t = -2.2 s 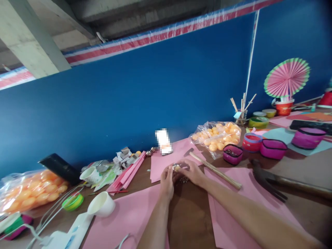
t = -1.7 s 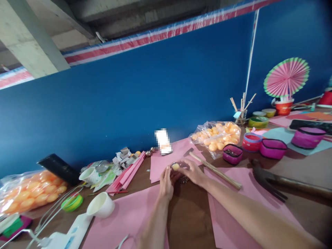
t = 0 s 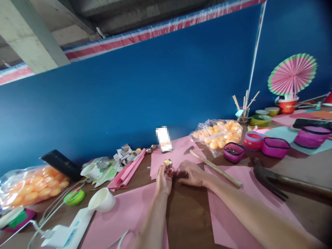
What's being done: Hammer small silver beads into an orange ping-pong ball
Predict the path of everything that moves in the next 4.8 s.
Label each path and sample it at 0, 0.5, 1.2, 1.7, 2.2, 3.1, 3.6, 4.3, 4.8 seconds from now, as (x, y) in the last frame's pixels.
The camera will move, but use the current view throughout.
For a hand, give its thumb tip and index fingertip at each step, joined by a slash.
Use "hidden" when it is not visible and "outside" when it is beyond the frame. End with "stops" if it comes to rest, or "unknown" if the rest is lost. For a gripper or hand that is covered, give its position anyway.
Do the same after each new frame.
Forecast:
orange ping-pong ball studded with silver beads: (168, 163) (169, 164) (173, 164) (175, 164) stops
left hand: (165, 163)/(167, 163) (166, 163)/(167, 163) (174, 165)/(170, 158) (177, 167)/(172, 160) (177, 167)/(173, 160) stops
right hand: (180, 180)/(179, 177) (179, 175)/(179, 177) (181, 162)/(179, 163) (180, 164)/(179, 165) stops

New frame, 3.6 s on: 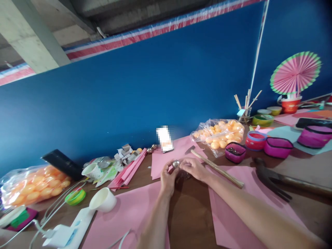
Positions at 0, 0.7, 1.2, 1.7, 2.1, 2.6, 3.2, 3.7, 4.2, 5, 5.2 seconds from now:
right hand: (181, 166)/(181, 168) (181, 166)/(182, 166) (181, 165)/(182, 166) (182, 163)/(182, 163) (180, 167)/(178, 163) stops

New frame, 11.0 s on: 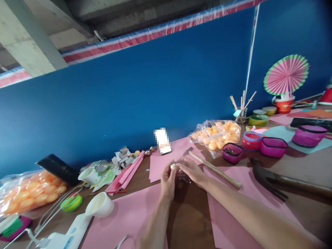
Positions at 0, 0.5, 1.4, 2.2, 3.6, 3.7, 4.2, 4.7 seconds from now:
orange ping-pong ball studded with silver beads: (174, 167) (164, 167) (163, 166) stops
small hammer with light wooden handle: hidden (213, 169) (196, 166) (197, 167) (196, 168) (196, 168) (196, 166) (197, 165)
left hand: (176, 167)/(173, 160) (160, 165)/(162, 159) (160, 165)/(163, 165) stops
right hand: (178, 164)/(176, 163) (196, 159)/(192, 153) (187, 164)/(175, 156) (186, 166)/(175, 157) (185, 166)/(176, 158) (185, 166)/(176, 158) (185, 165)/(177, 157) (186, 162)/(179, 155)

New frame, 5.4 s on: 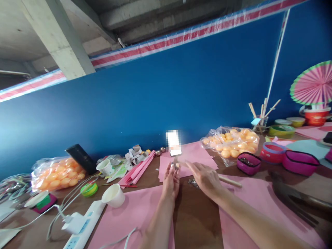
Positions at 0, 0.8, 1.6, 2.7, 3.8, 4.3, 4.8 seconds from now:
small hammer with light wooden handle: (207, 173) (208, 171) (207, 173) (207, 173) (210, 171) (222, 169) (222, 170)
left hand: (174, 167)/(172, 163) (176, 168)/(173, 162) (172, 167)/(173, 164) (169, 166)/(172, 164) (168, 167)/(171, 166) (169, 167)/(174, 166) (172, 167)/(175, 166)
right hand: (196, 170)/(187, 161) (197, 169)/(188, 159) (196, 169)/(187, 161) (195, 170)/(186, 161) (197, 166)/(191, 158) (205, 162)/(202, 160) (204, 164)/(202, 162)

